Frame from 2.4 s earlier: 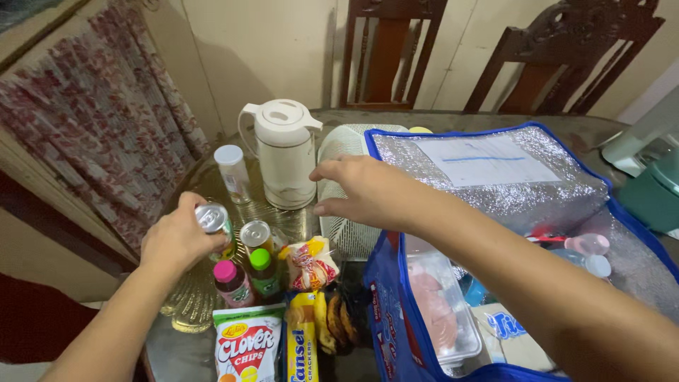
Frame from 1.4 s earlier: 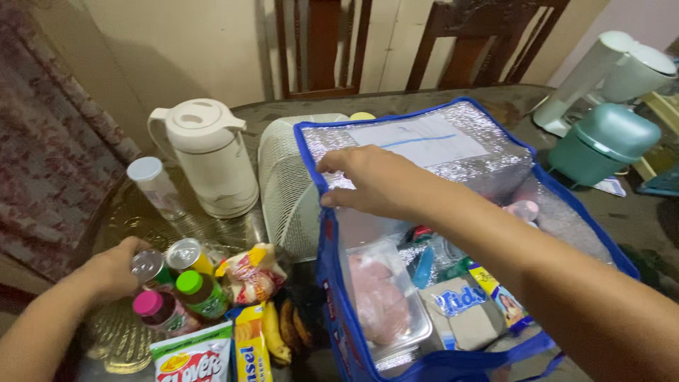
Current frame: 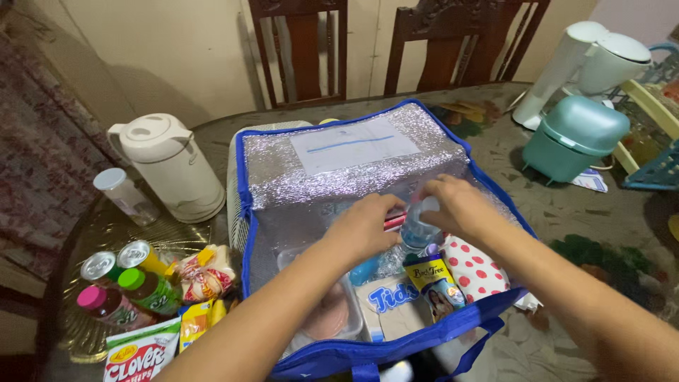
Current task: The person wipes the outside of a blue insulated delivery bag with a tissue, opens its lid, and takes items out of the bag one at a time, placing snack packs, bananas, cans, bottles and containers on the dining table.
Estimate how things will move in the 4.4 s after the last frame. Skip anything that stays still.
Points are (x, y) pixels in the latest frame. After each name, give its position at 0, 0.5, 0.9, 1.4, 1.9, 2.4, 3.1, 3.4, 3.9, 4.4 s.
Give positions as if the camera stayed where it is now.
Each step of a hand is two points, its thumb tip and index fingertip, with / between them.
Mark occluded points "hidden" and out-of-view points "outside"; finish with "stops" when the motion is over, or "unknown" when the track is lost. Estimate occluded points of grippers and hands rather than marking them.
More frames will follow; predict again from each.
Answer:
clear water bottle with blue label: (418, 228) (354, 207) (151, 209) (7, 214) (68, 199) (112, 218) (118, 225) stops
long blue plastic case: (364, 271) (364, 271) (364, 271) (364, 271) (364, 271) (364, 271) (364, 271) (364, 271) (364, 271) (380, 252)
left hand: (398, 243)/(400, 208) (388, 228)/(370, 148) (256, 205)/(226, 124) (106, 212)/(68, 147) (102, 205)/(60, 169) (130, 230)/(95, 203) (132, 221)/(67, 185) (187, 192)/(134, 132) (366, 225)/(374, 195) (372, 272)/(364, 248)
right hand: (424, 218)/(421, 200) (369, 173)/(386, 117) (202, 146)/(207, 78) (45, 175)/(25, 134) (113, 187)/(107, 167) (165, 190)/(170, 177) (236, 184)/(237, 166) (307, 178)/(309, 161) (431, 197)/(423, 177) (441, 218)/(425, 199)

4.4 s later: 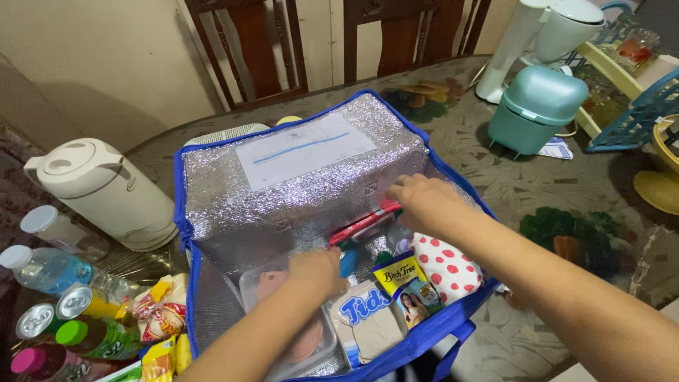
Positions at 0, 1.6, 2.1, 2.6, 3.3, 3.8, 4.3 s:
long blue plastic case: (348, 262) outside outside outside stops
red and green wipes pack: (363, 226) (363, 226) (363, 226) (363, 226) (354, 235) (268, 211) outside
left hand: (341, 284)/(332, 258) outside outside outside (163, 283)/(174, 266) (83, 305)/(97, 278) outside
right hand: (407, 218)/(390, 199) (78, 331)/(58, 296) (211, 259)/(202, 225) (392, 200)/(387, 184) (373, 220)/(370, 219) (282, 194)/(289, 184) outside

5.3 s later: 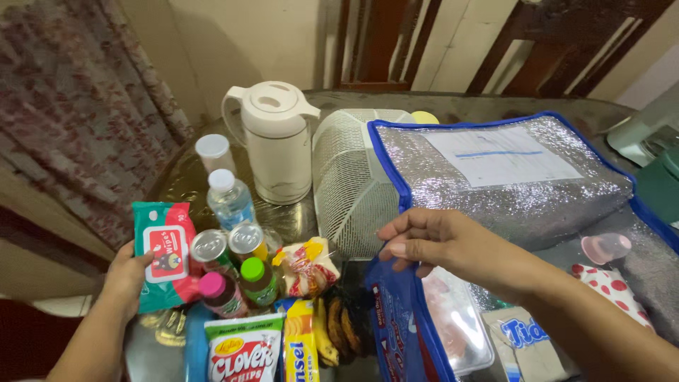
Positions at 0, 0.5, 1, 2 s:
red and green wipes pack: (167, 255) (159, 255) (199, 255) (199, 255)
left hand: (153, 252)/(157, 239) (160, 260)/(146, 261) (259, 182)/(238, 145) (560, 284)/(582, 246)
right hand: (398, 247)/(386, 243) (405, 241)/(393, 235) (580, 226)/(576, 208) (591, 253)/(594, 222)

